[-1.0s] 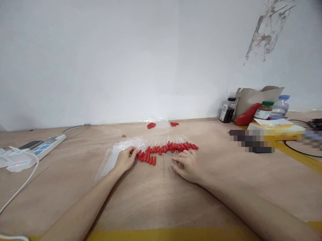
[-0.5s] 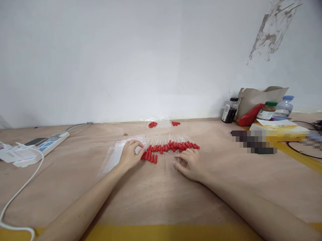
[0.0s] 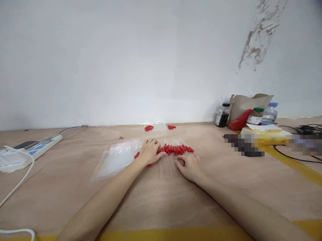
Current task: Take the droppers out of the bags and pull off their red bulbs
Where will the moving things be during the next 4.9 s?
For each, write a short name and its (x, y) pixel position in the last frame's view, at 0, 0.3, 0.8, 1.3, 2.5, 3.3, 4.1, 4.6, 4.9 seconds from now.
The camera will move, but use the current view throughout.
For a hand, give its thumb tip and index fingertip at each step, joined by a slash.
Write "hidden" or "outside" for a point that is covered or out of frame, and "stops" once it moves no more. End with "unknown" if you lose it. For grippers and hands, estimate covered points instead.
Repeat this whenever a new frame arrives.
red rubber bulb: hidden hidden (151, 158) (159, 166) (157, 172) (136, 150) hidden hidden hidden
clear glass dropper tube: hidden hidden (165, 152) (168, 166) (166, 172) (171, 159) hidden hidden hidden
left hand: (167, 153)/(159, 151) (161, 147)/(157, 149) (149, 160)/(148, 161) (156, 168)/(155, 169) (153, 170)/(155, 172) (137, 152)/(135, 150) (142, 151)/(140, 151) (153, 148)/(148, 151) (147, 151)/(146, 152)
right hand: (178, 161)/(180, 166) (174, 162)/(176, 167) (179, 153)/(176, 151) (170, 167)/(166, 165) (173, 171)/(173, 173) (172, 163)/(171, 163) (175, 161)/(175, 161) (179, 158)/(180, 162) (180, 155)/(179, 151)

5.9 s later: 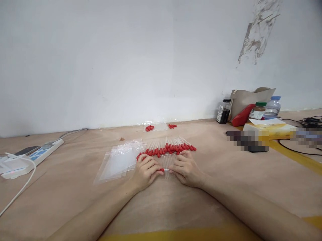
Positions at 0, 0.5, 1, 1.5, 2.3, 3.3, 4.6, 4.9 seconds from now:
red rubber bulb: (161, 170) (143, 152) (136, 149) (138, 153) hidden hidden hidden hidden
clear glass dropper tube: (170, 170) (178, 153) (175, 159) hidden hidden hidden hidden hidden
red rubber bulb: hidden hidden hidden hidden hidden (160, 167) (138, 146) (137, 148)
clear glass dropper tube: hidden hidden hidden hidden hidden (170, 168) (177, 155) (178, 157)
left hand: (164, 171)/(163, 169) (140, 155)/(144, 152) (136, 151)/(134, 147) (140, 148)/(139, 153) (149, 148)/(146, 151) (163, 169)/(161, 167) (137, 149)/(140, 145) (136, 149)/(135, 147)
right hand: (171, 171)/(169, 170) (184, 154)/(180, 152) (177, 161)/(175, 160) (170, 175)/(172, 163) (181, 156)/(183, 161) (171, 170)/(168, 167) (182, 158)/(178, 158) (181, 159)/(177, 159)

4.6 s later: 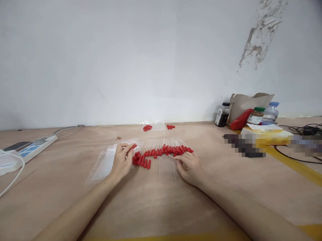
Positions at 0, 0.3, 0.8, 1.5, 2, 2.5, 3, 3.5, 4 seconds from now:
red rubber bulb: hidden hidden hidden hidden hidden hidden (156, 148) (155, 168) (157, 175)
clear glass dropper tube: hidden hidden hidden hidden hidden hidden (167, 139) (166, 168) (165, 175)
left hand: (133, 149)/(136, 145) (133, 149)/(131, 147) (141, 153)/(140, 152) (132, 151)/(133, 155) (151, 153)/(149, 155) (166, 144)/(162, 147) (157, 149)/(156, 152) (153, 172)/(153, 173) (156, 175)/(156, 176)
right hand: (178, 160)/(174, 160) (177, 161)/(174, 161) (170, 172)/(171, 164) (176, 161)/(175, 162) (178, 155)/(181, 165) (178, 157)/(180, 165) (181, 156)/(182, 149) (169, 170)/(166, 165) (170, 175)/(168, 175)

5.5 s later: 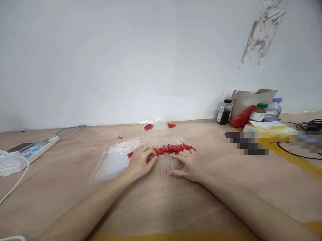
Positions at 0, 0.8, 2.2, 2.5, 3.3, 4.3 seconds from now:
red rubber bulb: hidden (162, 142) (163, 174) (162, 175) (129, 145) hidden
clear glass dropper tube: hidden hidden (170, 174) (170, 175) (172, 156) hidden
left hand: (156, 155)/(155, 156) (165, 141)/(163, 146) (162, 174)/(162, 174) (161, 174)/(161, 176) (127, 147)/(127, 143) (164, 149)/(160, 147)
right hand: (170, 175)/(171, 157) (174, 188)/(185, 172) (172, 174)/(173, 175) (174, 176)/(173, 175) (174, 158)/(170, 158) (165, 186)/(164, 161)

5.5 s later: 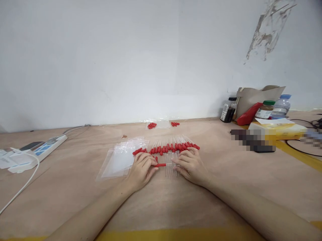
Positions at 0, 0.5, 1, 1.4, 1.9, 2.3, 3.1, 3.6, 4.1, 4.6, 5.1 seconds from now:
red rubber bulb: (161, 165) (163, 169) (163, 172) (149, 156) (139, 146) (138, 148) hidden hidden hidden hidden hidden
clear glass dropper tube: (172, 165) (171, 169) (171, 172) (180, 156) (175, 154) hidden hidden hidden hidden hidden hidden
red rubber bulb: hidden hidden hidden hidden hidden hidden hidden hidden (160, 165) (163, 169) (165, 176)
clear glass dropper tube: hidden hidden hidden hidden hidden hidden hidden hidden (173, 162) (173, 169) (173, 175)
left hand: (157, 168)/(157, 165) (164, 170)/(165, 169) (162, 172)/(163, 173) (147, 160)/(151, 157) (139, 150)/(137, 146) (139, 150)/(138, 149) (163, 151)/(161, 151) (173, 143)/(168, 147) (156, 167)/(156, 167) (165, 172)/(167, 166) (165, 176)/(164, 178)
right hand: (175, 166)/(172, 162) (176, 169)/(173, 169) (177, 172)/(176, 172) (185, 158)/(182, 157) (177, 156)/(173, 155) (167, 167)/(171, 164) (189, 154)/(190, 156) (190, 158)/(192, 161) (180, 168)/(178, 153) (178, 169)/(175, 168) (180, 175)/(179, 176)

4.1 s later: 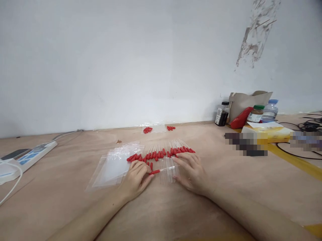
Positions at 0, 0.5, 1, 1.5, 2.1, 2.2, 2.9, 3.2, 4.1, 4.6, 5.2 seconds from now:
red rubber bulb: (155, 172) (158, 176) (160, 183) (137, 155) (134, 151) (135, 152) (136, 152) (136, 151) hidden hidden hidden
clear glass dropper tube: (168, 168) (169, 176) (168, 183) (178, 161) (165, 165) hidden hidden hidden hidden hidden hidden
clear glass dropper tube: hidden hidden hidden hidden hidden hidden hidden hidden (156, 165) (156, 172) (156, 168)
left hand: (151, 174)/(151, 174) (160, 179)/(162, 172) (160, 184)/(159, 186) (135, 157)/(138, 153) (134, 154)/(132, 152) (135, 155)/(133, 153) (136, 154)/(134, 154) (135, 153)/(134, 153) (153, 174)/(148, 174) (150, 180)/(147, 185) (155, 174)/(151, 179)
right hand: (176, 174)/(173, 158) (173, 175)/(170, 174) (175, 182)/(174, 183) (185, 163)/(181, 162) (165, 165)/(163, 167) (162, 171)/(164, 169) (171, 164)/(172, 160) (182, 165)/(182, 167) stops

